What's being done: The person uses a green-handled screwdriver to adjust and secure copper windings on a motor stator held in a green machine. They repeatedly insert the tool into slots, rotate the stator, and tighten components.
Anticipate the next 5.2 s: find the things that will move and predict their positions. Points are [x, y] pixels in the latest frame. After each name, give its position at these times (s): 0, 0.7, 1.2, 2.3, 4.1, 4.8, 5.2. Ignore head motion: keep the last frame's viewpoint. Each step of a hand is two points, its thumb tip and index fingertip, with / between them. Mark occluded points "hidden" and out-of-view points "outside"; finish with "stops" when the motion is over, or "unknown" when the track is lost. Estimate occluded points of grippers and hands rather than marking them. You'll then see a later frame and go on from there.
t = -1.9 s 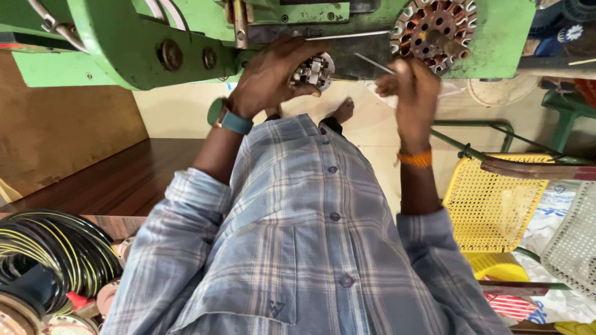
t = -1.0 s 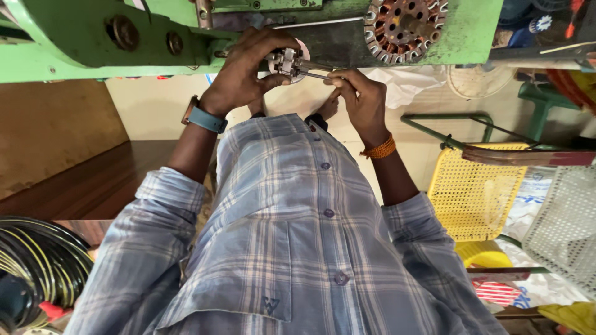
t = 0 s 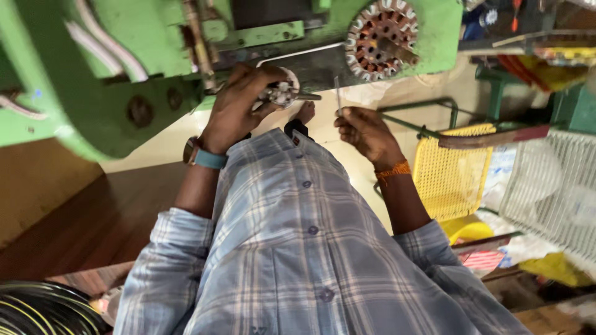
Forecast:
metal winding head with guide plates: [278, 90] [277, 92] [280, 91] [331, 138] [122, 87] outside outside
thin metal hex key: [338, 97] [306, 89] [311, 89] hidden hidden hidden hidden
left hand: [281, 107]/[281, 76] [281, 110]/[279, 78] [281, 109]/[280, 78] [299, 212]/[257, 168] [129, 109]/[128, 97] [40, 183]/outside [128, 55]/[134, 31]
right hand: [345, 108]/[339, 115] [322, 92]/[329, 89] [324, 80]/[331, 100] [406, 137]/[331, 62] [204, 109]/[173, 30] unknown

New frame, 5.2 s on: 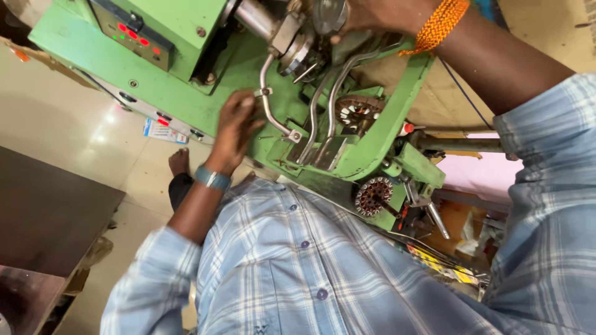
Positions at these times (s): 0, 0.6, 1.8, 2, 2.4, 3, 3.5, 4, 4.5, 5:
metal winding head with guide plates: [335, 20] [315, 79] [300, 66] [296, 68] [291, 70] [275, 67] [287, 68] [314, 90] [277, 95] [307, 77]
left hand: [247, 102]/[252, 91] [300, 88]/[308, 91] [274, 91]/[279, 85] [279, 78]/[289, 73] [281, 91]/[288, 75] [257, 75]/[267, 63] [288, 104]/[292, 91] [324, 125]/[324, 112] [304, 117]/[308, 106] [256, 81]/[281, 77]
right hand: [335, 42]/[330, 7] [355, 53]/outside [470, 127]/[460, 124] [454, 126]/[442, 119] [486, 195]/[476, 193] [477, 206]/[468, 206] [374, 111]/[370, 101] [392, 116]/[382, 102] [388, 121]/[376, 101] [470, 205]/[459, 207]

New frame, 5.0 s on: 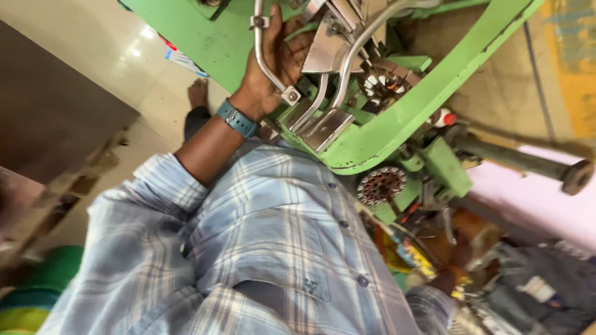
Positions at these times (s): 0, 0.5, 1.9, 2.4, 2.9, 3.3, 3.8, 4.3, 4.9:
metal winding head with guide plates: [340, 23] [351, 18] [336, 25] [330, 25] [334, 16] [323, 17] [328, 19] [335, 21] [339, 14]
chrome lever handle: [448, 226] [436, 226] [428, 229] [419, 231] [421, 231] [421, 233] [420, 230] [419, 231] [419, 244]
left hand: [274, 14]/[310, 17] [341, 53]/[343, 43] [339, 78]/[348, 43] [328, 70]/[337, 48] [330, 68]/[342, 45] [313, 77]/[329, 57] [326, 68]/[327, 41] [335, 64]/[338, 63] [333, 60]/[340, 48]
right hand: [490, 224]/[477, 221] [455, 232]/[440, 238] [436, 241]/[416, 238] [423, 244]/[405, 244] [415, 234]/[409, 239] [422, 238]/[405, 236] [424, 241]/[404, 241] [419, 241]/[405, 245] [450, 225]/[439, 226]

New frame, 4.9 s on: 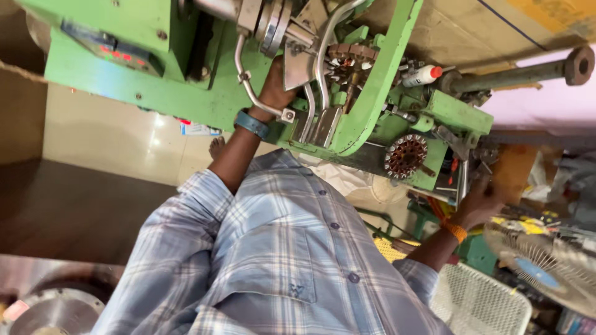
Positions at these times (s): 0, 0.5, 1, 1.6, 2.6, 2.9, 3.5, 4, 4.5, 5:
metal winding head with guide plates: [300, 37] [301, 29] [301, 28] [283, 24] [294, 36] [298, 41] stops
stator with white slot insulation on a shaft: [354, 59] [353, 58] [352, 54] [354, 61] [354, 61] [354, 61] [354, 61] [354, 61] [359, 43] [360, 49]
left hand: [313, 72]/[314, 60] [312, 62]/[306, 47] [311, 58]/[312, 44] [292, 58]/[284, 32] [285, 144]/[281, 109] [281, 134]/[278, 104] [280, 144]/[270, 107] [289, 121]/[289, 99] [296, 114]/[297, 86] outside
right hand: [489, 164]/[480, 170] [389, 53]/[353, 37] [356, 47]/[353, 32] [435, 84]/[434, 77] [375, 161]/[374, 158] [350, 142]/[352, 132] [351, 139]/[351, 133] [405, 81]/[400, 75] [349, 41]/[348, 23] [341, 60]/[351, 28]

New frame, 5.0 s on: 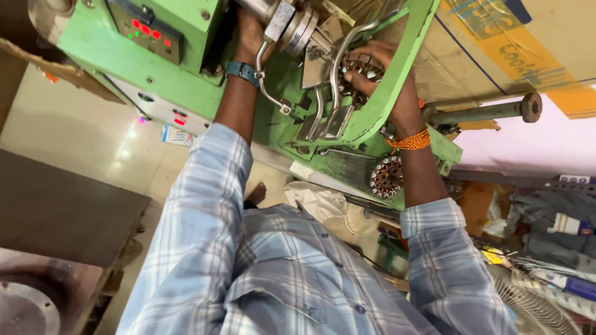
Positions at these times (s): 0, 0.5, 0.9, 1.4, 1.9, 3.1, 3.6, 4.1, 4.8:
stator with white slot insulation on a shaft: [363, 69] [361, 72] [367, 69] [365, 67] [363, 81] stops
chrome lever handle: [438, 211] [438, 211] [438, 211] [438, 211] [438, 211] [438, 211] [438, 211] [422, 196] [426, 199]
curved steel flyer arm: [261, 82] [271, 48] [271, 48] [271, 48] [271, 48] [271, 48] hidden hidden [281, 28]
left hand: [289, 11]/outside [226, 69]/[249, 88] [116, 103]/[138, 95] [126, 104]/[142, 96] [233, 75]/[252, 76] [234, 71]/[271, 70] unknown

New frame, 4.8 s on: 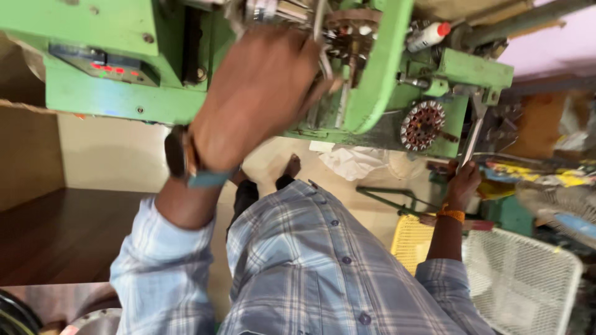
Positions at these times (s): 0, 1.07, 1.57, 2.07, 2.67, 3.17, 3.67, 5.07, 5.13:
stator with white slot insulation on a shaft: [354, 28] [354, 28] [354, 28] [354, 28] [353, 42] stops
chrome lever handle: [472, 141] hidden hidden [534, 119] stops
curved steel flyer arm: [237, 17] [243, 58] [239, 66] [252, 86] stops
left hand: [329, 82]/[308, 60] [300, 165]/[284, 142] [297, 159]/[283, 144] [310, 149]/[294, 128] [334, 160]/[310, 137] [406, 126]/[421, 95] [370, 62]/[366, 54] stops

